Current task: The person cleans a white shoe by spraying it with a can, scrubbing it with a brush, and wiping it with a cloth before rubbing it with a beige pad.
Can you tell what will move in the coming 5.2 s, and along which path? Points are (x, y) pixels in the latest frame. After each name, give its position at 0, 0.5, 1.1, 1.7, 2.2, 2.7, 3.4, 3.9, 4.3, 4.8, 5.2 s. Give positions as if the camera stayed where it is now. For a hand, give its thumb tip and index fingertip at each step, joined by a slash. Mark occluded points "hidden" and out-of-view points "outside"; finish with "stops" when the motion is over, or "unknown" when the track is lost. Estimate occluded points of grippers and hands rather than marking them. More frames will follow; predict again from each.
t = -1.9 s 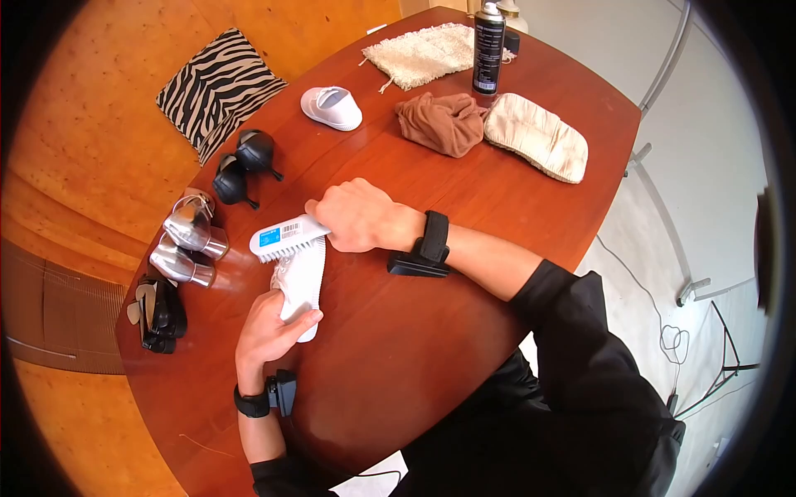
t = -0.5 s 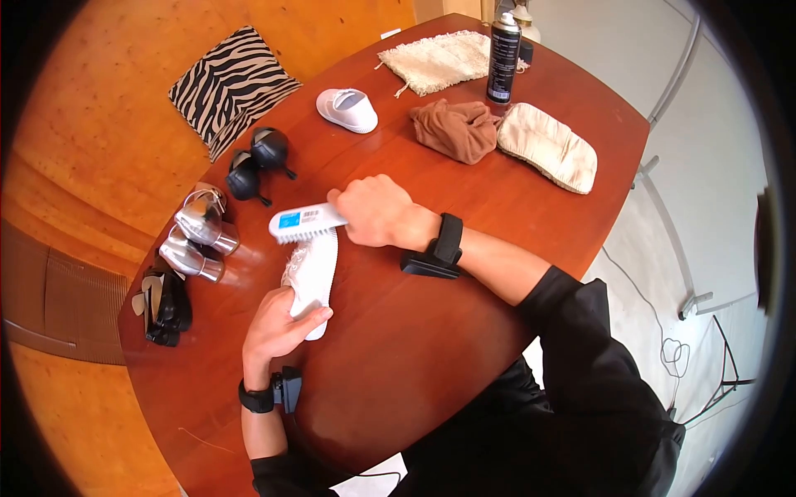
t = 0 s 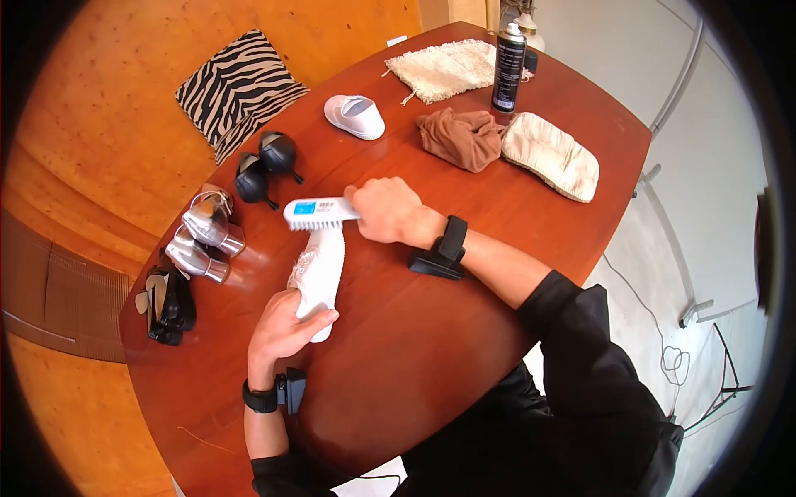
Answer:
white scrubbing brush: (323, 211) (322, 215) (327, 209) (317, 227) (314, 233) (317, 226) (321, 217) (317, 223) (324, 211) (316, 223) (313, 229)

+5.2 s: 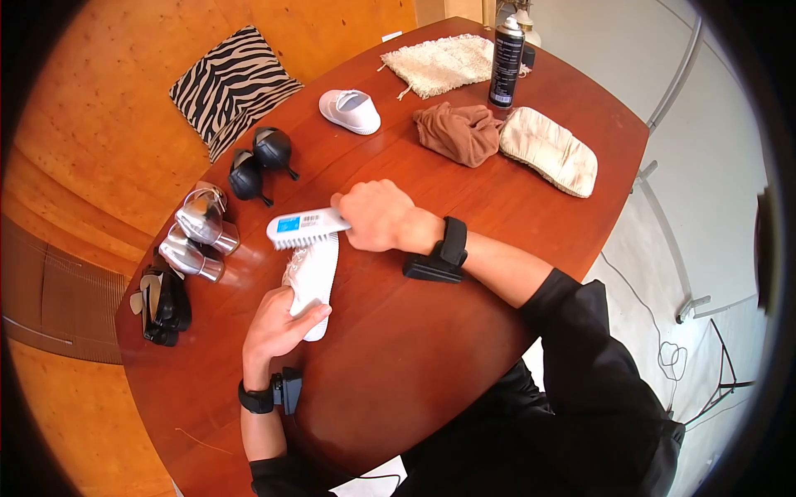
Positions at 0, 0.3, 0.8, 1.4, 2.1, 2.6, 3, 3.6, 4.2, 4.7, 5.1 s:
white scrubbing brush: (308, 226) (324, 202) (322, 204) (308, 224) (310, 219) (315, 211) (320, 204) (317, 209) (307, 235) (308, 235) (310, 227)
left hand: (329, 310)/(312, 306) (329, 310)/(313, 306) (329, 310)/(312, 306) (329, 310)/(312, 306) (328, 308)/(311, 304) (317, 307)/(309, 302) (304, 307)/(306, 298) (280, 298)/(307, 286) (300, 309)/(310, 289) (307, 311)/(311, 290) (308, 309)/(311, 291)

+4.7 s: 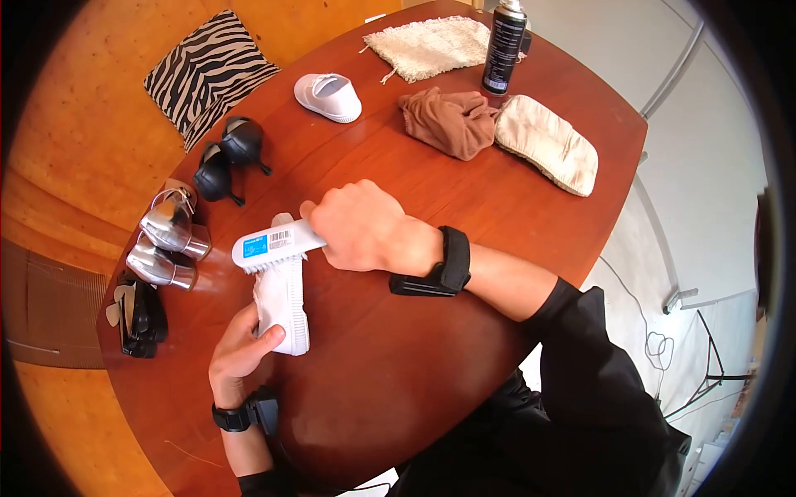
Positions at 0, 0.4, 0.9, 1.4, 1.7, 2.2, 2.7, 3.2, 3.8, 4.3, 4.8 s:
white canvas shoe: (281, 286) (280, 285) (281, 286) (285, 286) (288, 285) (276, 292) (251, 297) (252, 292) (265, 293) (266, 289) (275, 311)
white scrubbing brush: (281, 242) (283, 233) (280, 242) (280, 243) (286, 227) (269, 255) (257, 239) (258, 245) (273, 258) (285, 251) (294, 247)
left hand: (284, 330)/(288, 301) (286, 329)/(289, 302) (287, 328)/(290, 303) (299, 329)/(294, 307) (307, 333)/(295, 308) (279, 330)/(269, 274) (196, 347)/(238, 266) (207, 314)/(240, 264) (277, 302)/(282, 280) (285, 329)/(276, 319) (305, 312)/(294, 304)
right hand: (336, 232)/(328, 219) (339, 225)/(333, 214) (337, 232)/(329, 219) (335, 236)/(328, 223) (342, 221)/(335, 207) (329, 240)/(320, 229) (326, 244)/(316, 227) (321, 253)/(315, 238) (332, 257)/(323, 244) (338, 253)/(336, 246) (343, 247)/(336, 237)

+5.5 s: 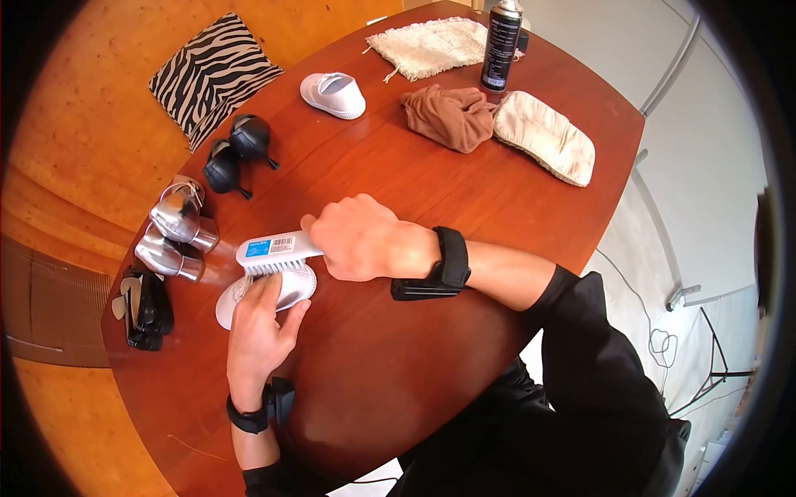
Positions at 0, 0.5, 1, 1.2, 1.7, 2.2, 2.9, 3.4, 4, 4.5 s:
white canvas shoe: (269, 292) (270, 289) (265, 286) (268, 287) (277, 283) (279, 284) (290, 296) (301, 296) (313, 276) (304, 277)
white scrubbing brush: (281, 248) (288, 235) (290, 231) (283, 236) (288, 229) (285, 226) (291, 228) (286, 249) (297, 228) (290, 227)
left hand: (304, 306)/(288, 278) (291, 300)/(282, 277) (276, 299)/(274, 297) (283, 297)/(284, 288) (292, 296)/(288, 285) (276, 311)/(272, 289) (335, 317)/(313, 316) (350, 312)/(323, 315) (318, 326)/(317, 307) (300, 308)/(283, 302)
right hand: (338, 251)/(332, 236) (340, 244)/(336, 231) (343, 235)/(337, 225) (339, 236)/(333, 225) (336, 242)/(336, 224) (341, 229)/(337, 217) (344, 229)/(338, 219) (341, 243)/(333, 231) (343, 233)/(340, 222) (343, 231)/(337, 218)

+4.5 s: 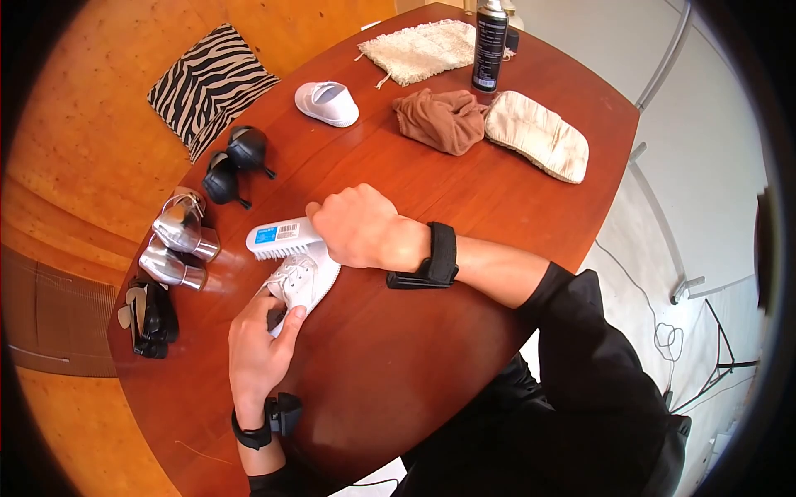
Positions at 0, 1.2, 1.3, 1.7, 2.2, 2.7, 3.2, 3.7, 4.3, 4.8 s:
white canvas shoe: (301, 283) (291, 292) (291, 290) (292, 267) (293, 271) (294, 268) (289, 276) (256, 283) (249, 289) (249, 289)
white scrubbing brush: (287, 235) (292, 249) (295, 244) (290, 227) (286, 225) (288, 226) (281, 237) (278, 230) (269, 241) (273, 243)
left hand: (298, 312)/(282, 308) (258, 287)/(263, 289) (241, 284)/(253, 285) (250, 282)/(263, 273) (264, 286)/(275, 273) (272, 282)/(284, 274) (282, 279)/(291, 260) (290, 284)/(282, 281) (302, 289)/(279, 289) (304, 288)/(279, 294)
right hand: (338, 238)/(332, 225) (341, 252)/(336, 241) (342, 248)/(335, 238) (337, 232)/(333, 220) (337, 230)/(332, 218) (337, 229)/(329, 216) (332, 234)/(326, 221) (328, 229)/(321, 215) stops

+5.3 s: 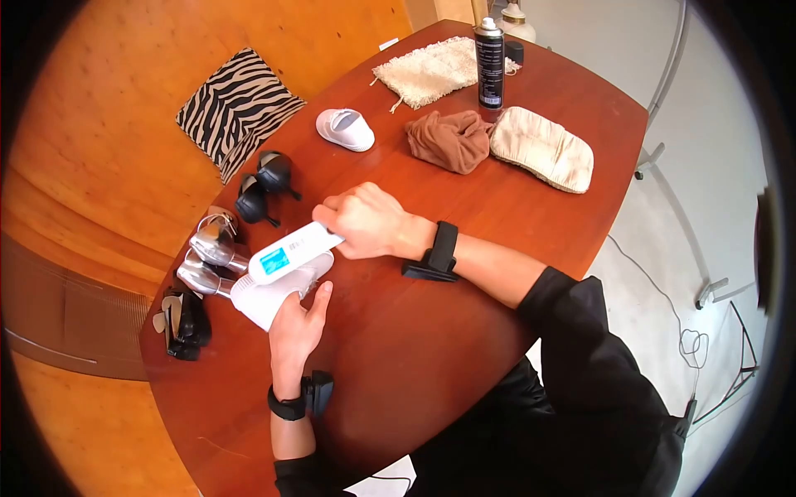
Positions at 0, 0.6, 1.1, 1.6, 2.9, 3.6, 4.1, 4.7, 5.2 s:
white canvas shoe: (279, 287) (269, 292) (281, 293) (283, 294) (298, 298) (297, 288) (301, 286) (304, 289) (289, 286)
white scrubbing brush: (296, 251) (290, 274) (293, 264) (299, 263) (296, 284) (305, 235) (307, 229) (304, 259) (311, 272)
left hand: (329, 284)/(306, 286) (328, 278)/(309, 283) (328, 286)/(312, 280) (329, 287)/(316, 279) (338, 291)/(326, 273) (337, 289)/(324, 270) (337, 292)/(324, 270) (332, 292)/(316, 269) (320, 289)/(306, 265)
right hand: (338, 234)/(335, 224) (330, 251)/(325, 240) (333, 246)/(327, 236) (337, 244)/(329, 235) (326, 253)/(314, 247) (333, 235)/(330, 224) (334, 223)/(326, 218) (323, 241)/(310, 238) (325, 248)/(308, 246)

